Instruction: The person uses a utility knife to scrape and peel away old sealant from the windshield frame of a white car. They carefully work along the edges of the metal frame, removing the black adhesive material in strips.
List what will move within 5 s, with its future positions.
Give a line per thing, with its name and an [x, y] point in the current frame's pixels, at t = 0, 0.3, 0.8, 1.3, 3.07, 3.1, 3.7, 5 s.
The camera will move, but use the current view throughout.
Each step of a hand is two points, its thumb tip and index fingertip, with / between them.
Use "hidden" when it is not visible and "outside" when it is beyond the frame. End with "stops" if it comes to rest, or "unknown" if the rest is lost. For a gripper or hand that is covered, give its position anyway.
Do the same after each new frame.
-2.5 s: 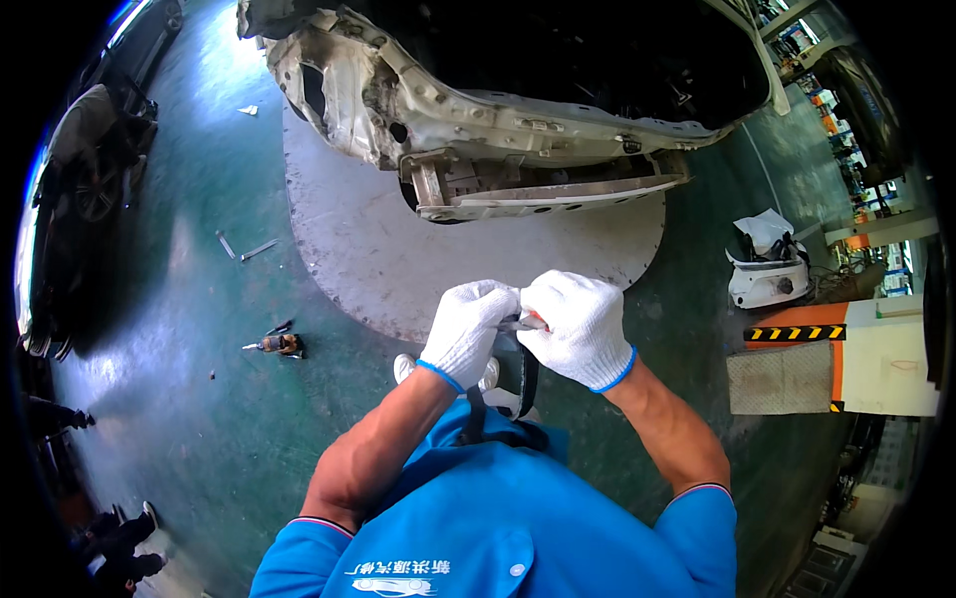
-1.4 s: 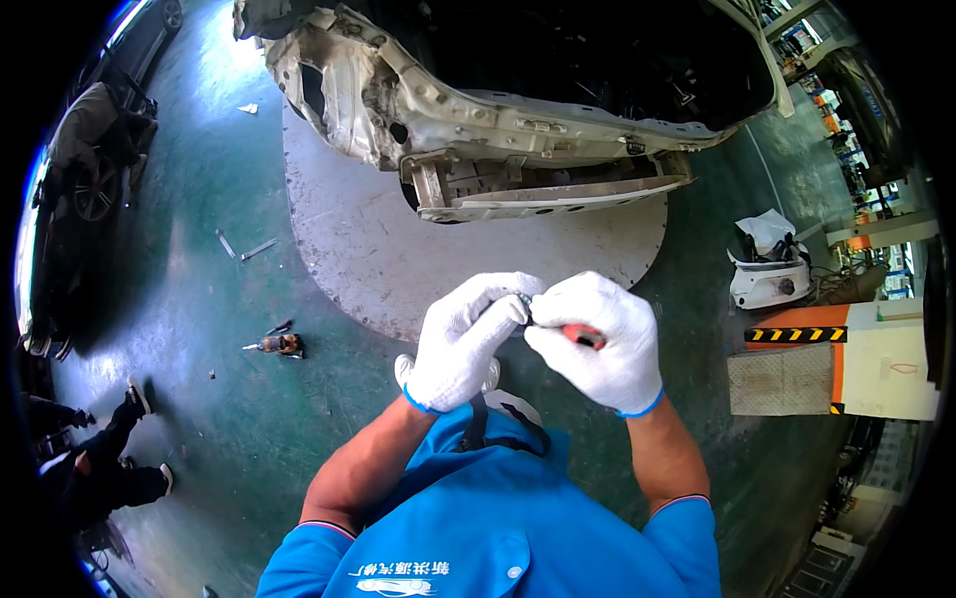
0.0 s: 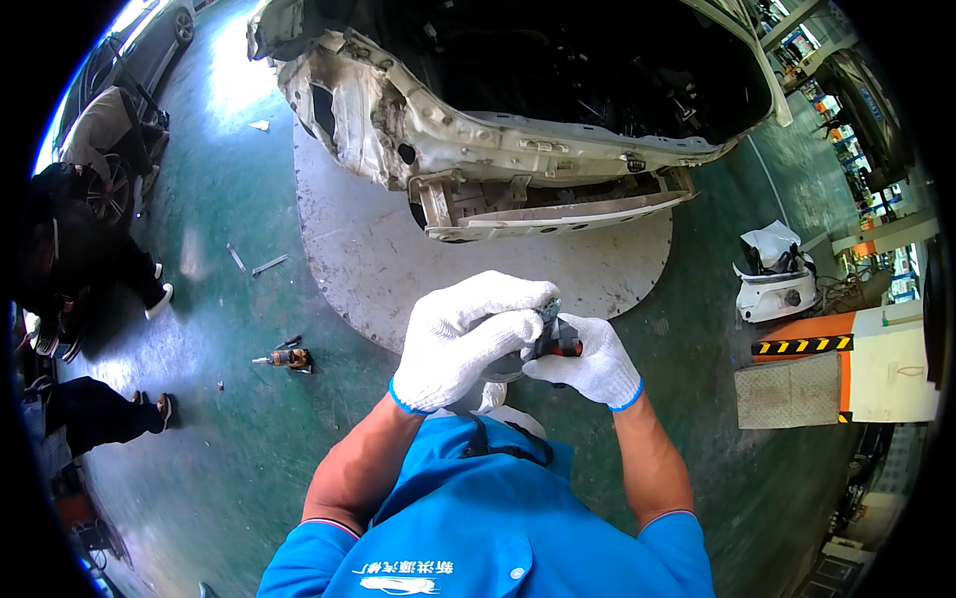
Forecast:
red and black utility knife: [571, 345] [574, 343] [630, 342] [625, 355] [607, 318] [606, 317] [615, 306] [611, 314]
black rubber sealant strip: [541, 332] [550, 317] [557, 332] [566, 340] [549, 341] [549, 340] [553, 306] [555, 317]
left hand: [532, 334]/[540, 293] [551, 351]/[556, 300] [552, 352]/[568, 309] [545, 350]/[560, 320] [559, 333]/[560, 336] [558, 334]/[560, 338] [547, 320]/[549, 301] [545, 334]/[549, 312]
right hand: [529, 369]/[530, 345] [534, 359]/[529, 325] [582, 345]/[587, 296] [576, 365]/[580, 321] [584, 313]/[563, 302] [584, 314]/[562, 303] [578, 296]/[570, 282] [574, 321]/[563, 301]

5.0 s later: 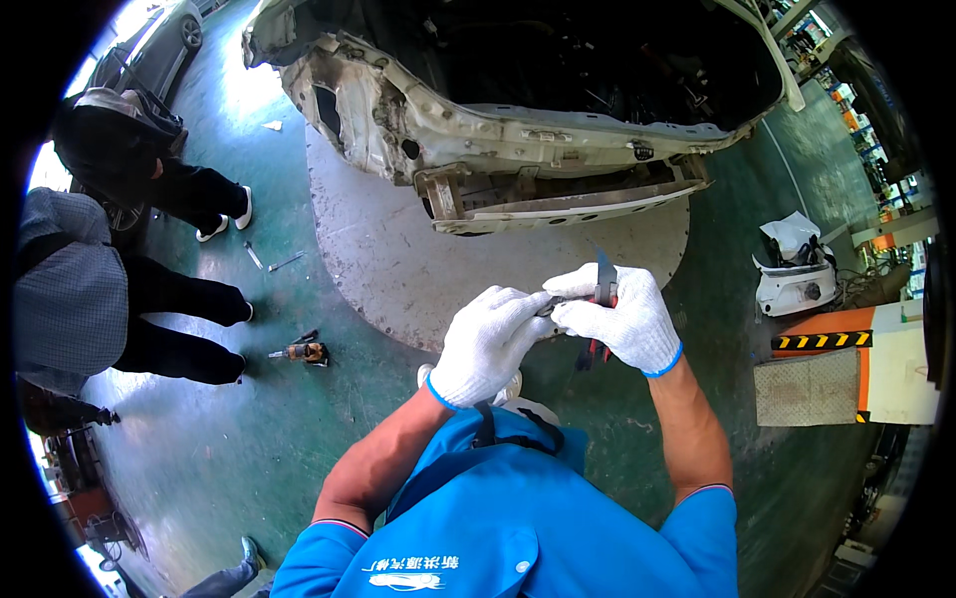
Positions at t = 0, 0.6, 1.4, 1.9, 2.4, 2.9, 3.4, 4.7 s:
red and black utility knife: [603, 305] [595, 307] [596, 304] [571, 314] [573, 309] [557, 344] [567, 335] [603, 324]
black rubber sealant strip: [547, 308] [545, 329] [542, 312] [512, 314] [523, 347] [520, 357] [541, 377] [523, 326]
left hand: [538, 326]/[542, 304] [539, 348]/[542, 344] [536, 331]/[539, 308] [527, 318]/[531, 303] [523, 317]/[525, 312] [528, 325]/[532, 333] [535, 335]/[533, 332] [548, 337]/[551, 326]
right hand: [564, 313]/[553, 292] [580, 320]/[552, 312] [556, 320]/[550, 296] [554, 321]/[549, 302] [543, 327]/[545, 304] [542, 347]/[543, 336] [548, 342]/[547, 328] [567, 342]/[560, 319]

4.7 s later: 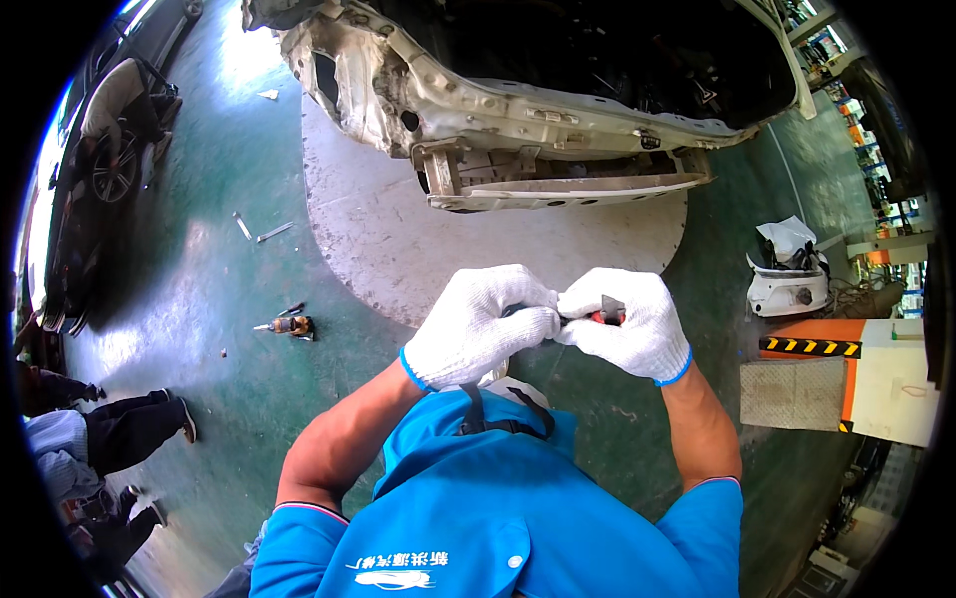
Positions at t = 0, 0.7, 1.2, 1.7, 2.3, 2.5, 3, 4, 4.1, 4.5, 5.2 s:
red and black utility knife: [606, 314] [553, 334] [554, 323] [613, 321] [579, 304] [566, 300] [604, 308] [593, 295] [592, 296] [582, 300] [540, 274]
black rubber sealant strip: [523, 311] [523, 344] [530, 332] [551, 335] [533, 328] [527, 326] [539, 309] [537, 321] [537, 322] [528, 329] [513, 309]
left hand: [550, 325]/[552, 313] [539, 318]/[534, 319] [538, 304]/[533, 306] [543, 304]/[556, 304] [544, 292]/[547, 298] [530, 282]/[538, 292] [539, 270]/[550, 283] [553, 296]/[549, 286] [555, 298]/[547, 295] [537, 280]/[542, 286] [521, 251]/[529, 259]
right hand: [568, 330]/[563, 306] [546, 335]/[543, 326] [547, 322]/[544, 311] [573, 329]/[575, 310] [556, 313]/[558, 283] [545, 306]/[547, 282] [562, 308]/[568, 290] [560, 301]/[559, 284] [553, 304]/[557, 285] [545, 308]/[553, 268] [530, 273]/[527, 256]

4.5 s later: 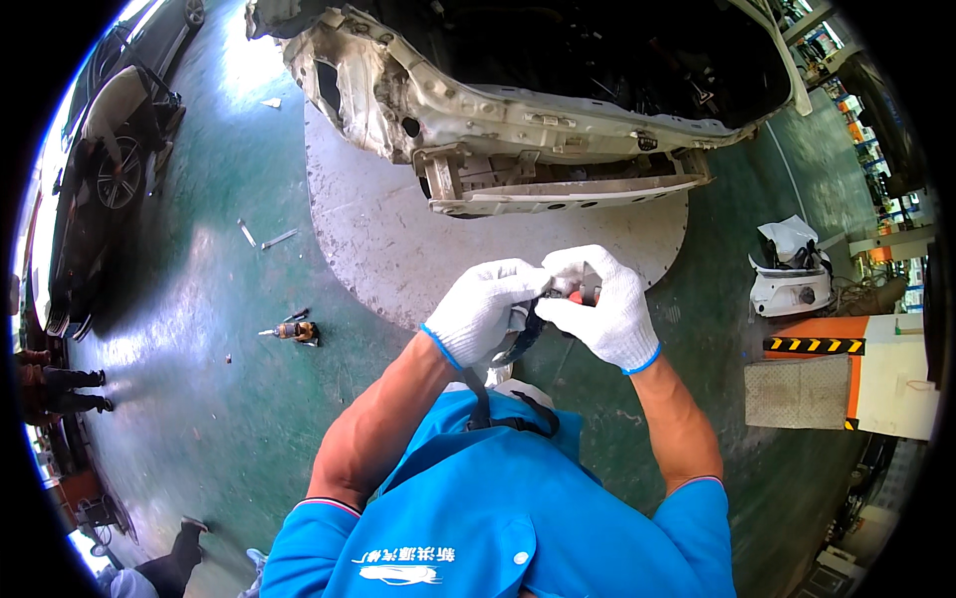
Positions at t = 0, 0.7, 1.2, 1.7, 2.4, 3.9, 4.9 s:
red and black utility knife: [581, 296] [540, 273] [532, 330] [532, 361] [528, 399] [596, 284] [522, 302]
black rubber sealant strip: [529, 326] [514, 308] [494, 274] [490, 286] [465, 290] [516, 296] [496, 289]
left hand: [536, 278]/[542, 284] [522, 252]/[530, 259] [474, 217]/[482, 226] [460, 208]/[467, 211] [432, 210]/[435, 209] [513, 288]/[520, 297] [481, 257]/[494, 259]
right hand: [544, 305]/[552, 265] [530, 272]/[527, 256] [517, 323]/[515, 319] [519, 354]/[515, 349] [518, 393]/[510, 390] [569, 260]/[572, 240] [506, 249]/[496, 249]

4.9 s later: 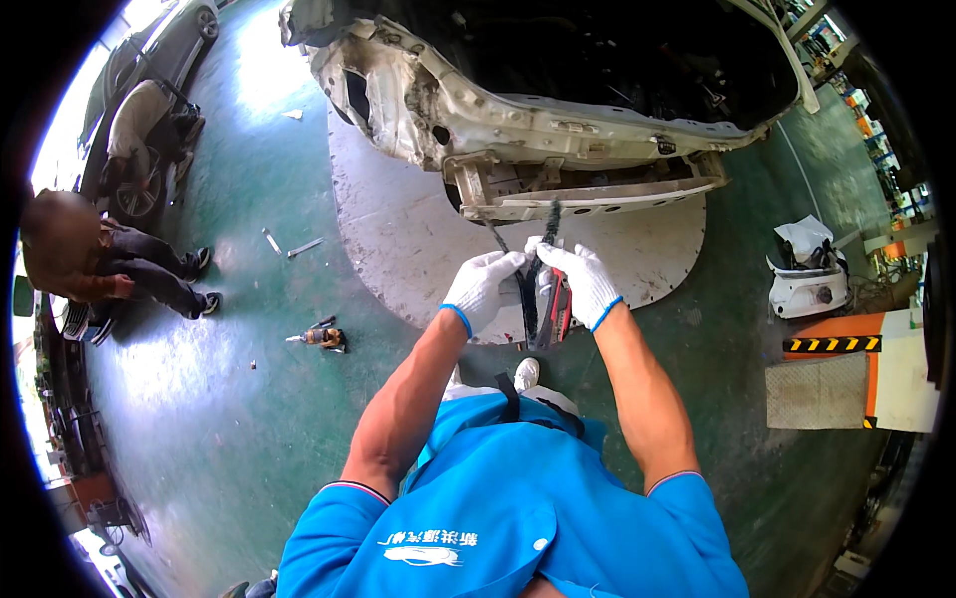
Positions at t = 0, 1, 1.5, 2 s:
red and black utility knife: [557, 299] [538, 327] [568, 357] [581, 375]
black rubber sealant strip: [532, 287] [502, 293] [506, 303] [508, 303]
left hand: [517, 257]/[528, 259] [464, 234]/[466, 237] [420, 229]/[423, 230] [414, 218]/[417, 220]
right hand: [541, 249]/[531, 249] [525, 289]/[512, 293] [556, 324]/[541, 325] [573, 342]/[558, 340]

